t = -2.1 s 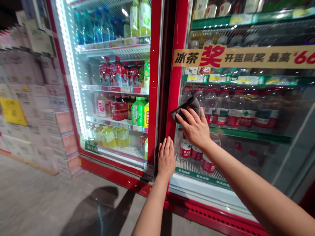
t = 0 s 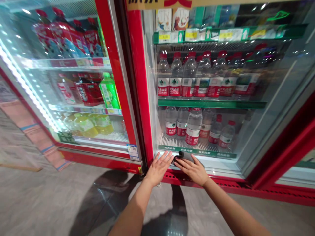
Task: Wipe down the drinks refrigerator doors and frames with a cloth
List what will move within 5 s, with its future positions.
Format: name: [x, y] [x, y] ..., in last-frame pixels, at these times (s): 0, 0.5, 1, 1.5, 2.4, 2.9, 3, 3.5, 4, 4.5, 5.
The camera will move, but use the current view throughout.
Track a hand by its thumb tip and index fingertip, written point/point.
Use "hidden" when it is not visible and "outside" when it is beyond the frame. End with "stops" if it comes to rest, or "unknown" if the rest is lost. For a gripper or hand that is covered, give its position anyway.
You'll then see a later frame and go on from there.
dark gray cloth: [184, 159] [200, 159] [212, 162] [227, 162] [250, 156] [235, 172] [231, 174] [240, 166] [250, 156] [242, 150] [234, 147]
left hand: [164, 166]/[174, 158] [176, 166]/[186, 159] [185, 166]/[196, 161] [190, 165]/[202, 160] [197, 164]/[210, 159] [196, 164]/[210, 159] [195, 164]/[209, 158] [194, 162]/[209, 156] [195, 158]/[209, 151] [195, 154]/[205, 144] [190, 153]/[200, 142]
right hand: [183, 170]/[175, 165] [199, 170]/[191, 162] [210, 171]/[203, 161] [219, 169]/[219, 160] [235, 159]/[246, 150] [232, 172]/[243, 169] [231, 172]/[243, 171] unknown

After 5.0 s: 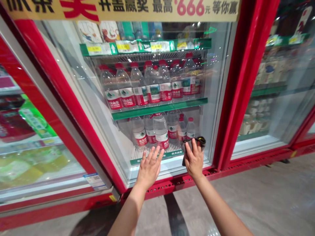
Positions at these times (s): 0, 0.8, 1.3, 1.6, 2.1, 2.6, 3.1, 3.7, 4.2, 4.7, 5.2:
dark gray cloth: [194, 145] [165, 151] [158, 154] [144, 168] [131, 181] [116, 163] [79, 104] [112, 110] [156, 113] [197, 125] [211, 110]
left hand: [160, 163]/[164, 151] [143, 170]/[145, 156] [127, 176]/[129, 161] [114, 183]/[119, 166] [100, 188]/[106, 167] [89, 186]/[86, 168] [98, 165]/[85, 152] [116, 156]/[104, 142] [150, 150]/[145, 138] [176, 155]/[181, 143] [182, 154]/[188, 143]
right hand: [185, 154]/[183, 143] [160, 163]/[151, 156] [152, 167]/[144, 157] [143, 180]/[133, 173] [125, 194]/[114, 192] [115, 181]/[100, 179] [80, 131]/[56, 121] [112, 132]/[92, 124] [152, 132]/[140, 124] [193, 139]/[185, 133] [204, 123]/[199, 112]

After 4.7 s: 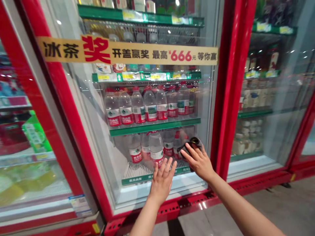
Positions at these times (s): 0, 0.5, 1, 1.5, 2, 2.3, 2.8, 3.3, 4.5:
dark gray cloth: [192, 145] [204, 131] [221, 133] [224, 68] [225, 27] outside outside outside hidden
red-framed glass refrigerator door with yellow banner: [145, 79] [145, 79] [145, 79] [145, 79] [145, 79] [145, 79] [145, 79] [145, 79] outside
left hand: [171, 176]/[176, 163] [177, 175]/[184, 163] [184, 165]/[191, 153] [198, 119]/[202, 106] [202, 84]/[207, 68] [203, 33]/[210, 10] outside outside unknown
right hand: [188, 159]/[181, 152] [199, 144]/[193, 133] [218, 143]/[212, 133] [221, 84]/[210, 72] [219, 47]/[210, 33] outside outside outside unknown

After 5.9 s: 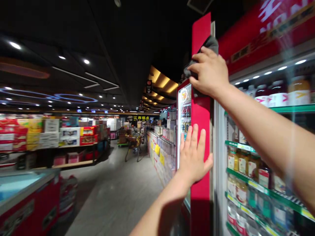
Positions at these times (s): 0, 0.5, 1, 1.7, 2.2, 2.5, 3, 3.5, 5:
dark gray cloth: [205, 55] [181, 81] [166, 90] [169, 95] [175, 82] [174, 84] [184, 86] [195, 93] [209, 97]
red-framed glass refrigerator door with yellow banner: [203, 151] [191, 150] [190, 142] [180, 136] [177, 141] [176, 141] [174, 139] [169, 138] [151, 126]
left hand: [209, 154]/[203, 130] [196, 143]/[195, 125] [182, 135]/[180, 122] [172, 119]/[173, 108] [173, 115]/[174, 104] [178, 112]/[177, 100] [181, 112]/[180, 102] [185, 115]/[185, 105] [196, 113]/[200, 104]
right hand: [184, 78]/[186, 75] [165, 101]/[169, 99] [159, 99]/[155, 96] [168, 95]/[164, 89] [171, 86]/[170, 78] [171, 90]/[168, 82] [180, 90]/[179, 82] [192, 94]/[192, 87] [207, 98]/[208, 93]

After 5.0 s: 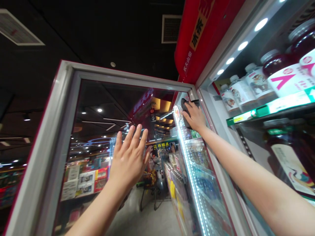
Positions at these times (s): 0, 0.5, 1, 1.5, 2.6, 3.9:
dark gray cloth: [190, 109] [171, 117] [155, 121] [130, 126] [110, 127] [165, 123]
red-framed glass refrigerator door with yellow banner: [135, 167] [138, 179] [149, 190] [152, 194] [161, 192] [151, 192]
left hand: [149, 149]/[150, 129] [151, 150]/[148, 132] [137, 164]/[140, 147] [106, 193]/[112, 168] [102, 215]/[113, 190] [136, 165]/[133, 144]
right hand: [185, 112]/[185, 103] [169, 121]/[165, 111] [152, 127]/[148, 117] [126, 131]/[120, 122] [100, 140]/[93, 132] [157, 129]/[157, 118]

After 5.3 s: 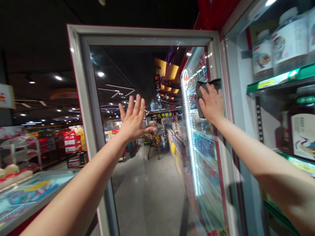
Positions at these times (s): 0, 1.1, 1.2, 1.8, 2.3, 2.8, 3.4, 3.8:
dark gray cloth: [207, 94] [180, 101] [187, 98] [165, 97] [154, 103] [128, 117] [114, 135] [116, 142]
red-framed glass refrigerator door with yellow banner: [160, 144] [161, 147] [162, 147] [167, 149] [169, 149] [169, 151] [170, 155] [169, 151]
right hand: [200, 101]/[199, 88] [174, 120]/[168, 108] [178, 106]/[176, 92] [158, 107]/[155, 92] [149, 117]/[143, 104] [128, 135]/[117, 125] [118, 150]/[106, 145] [121, 156]/[110, 151]

